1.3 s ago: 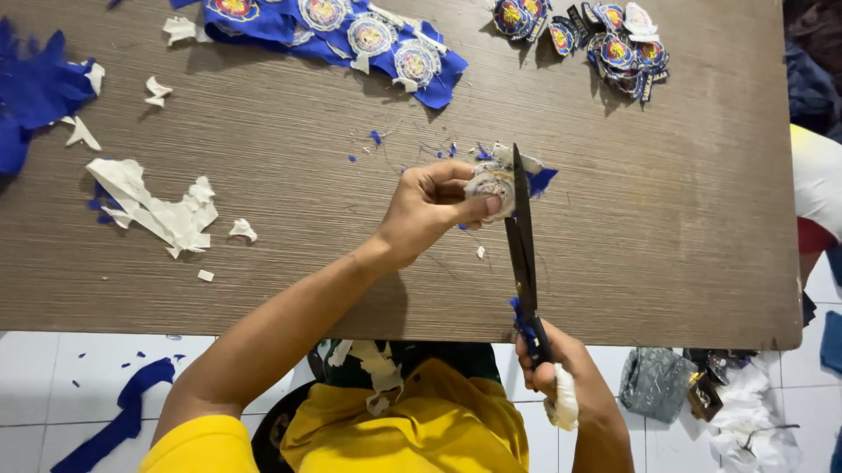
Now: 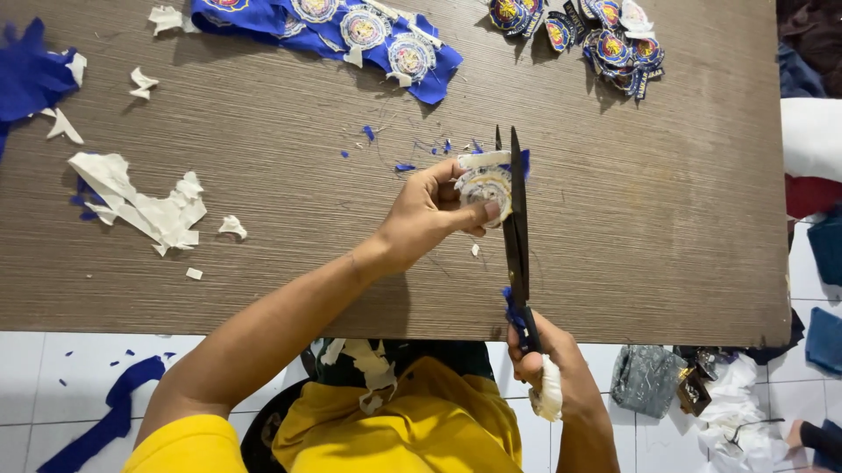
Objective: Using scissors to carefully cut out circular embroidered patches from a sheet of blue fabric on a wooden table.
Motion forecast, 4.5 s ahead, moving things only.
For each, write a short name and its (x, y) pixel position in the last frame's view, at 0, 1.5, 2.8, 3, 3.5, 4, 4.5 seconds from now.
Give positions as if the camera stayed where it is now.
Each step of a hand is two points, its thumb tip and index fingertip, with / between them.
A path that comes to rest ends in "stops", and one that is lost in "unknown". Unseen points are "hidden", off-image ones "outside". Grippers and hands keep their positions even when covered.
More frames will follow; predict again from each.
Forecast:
large black scissors: (520, 265) (519, 270) (515, 269) (515, 271) (512, 272) (515, 267) (548, 278)
round embroidered patch with blue fabric edge: (487, 189) (480, 191) (486, 214) (486, 216) (483, 217) (484, 200) (461, 165)
left hand: (495, 210)/(492, 181) (490, 214)/(481, 209) (497, 219)/(501, 209) (496, 222)/(502, 212) (494, 224)/(492, 220) (491, 228)/(493, 188) (467, 179)/(461, 163)
right hand: (540, 360)/(494, 315) (531, 362)/(517, 356) (520, 365)/(499, 347) (523, 364)/(497, 347) (517, 369)/(496, 351) (515, 370)/(501, 348) (564, 372)/(529, 355)

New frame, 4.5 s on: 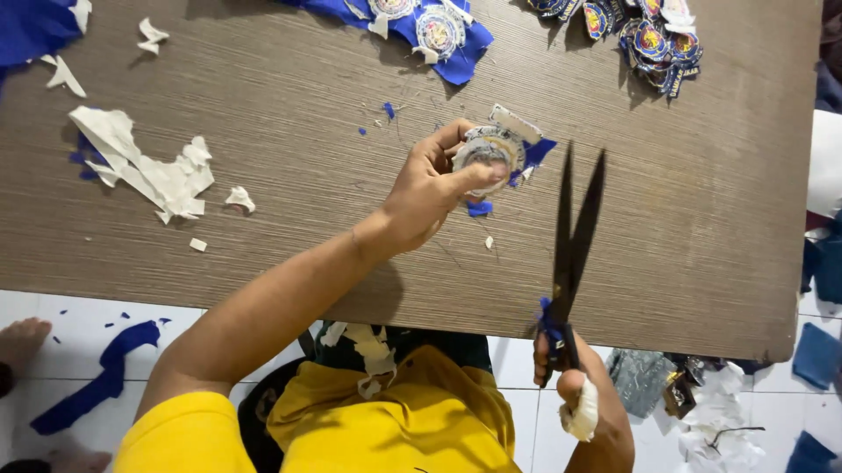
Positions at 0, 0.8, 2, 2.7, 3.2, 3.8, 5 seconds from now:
large black scissors: (566, 279) (532, 256) (530, 252) (545, 248) (653, 150) (674, 157) (527, 235)
round embroidered patch with blue fabric edge: (492, 154) (491, 160) (487, 171) (477, 141) (511, 187) (524, 187) (493, 167)
left hand: (498, 169)/(491, 152) (507, 197)/(493, 141) (506, 203)/(493, 156) (491, 150)/(484, 125) (523, 194)/(522, 166) (520, 210)/(524, 182) (506, 183)/(500, 171)
right hand: (578, 377)/(538, 354) (531, 353)/(521, 337) (534, 350)/(523, 341) (557, 344)/(522, 323) (516, 215)/(545, 233) (532, 213)/(563, 230) (540, 336)/(508, 307)

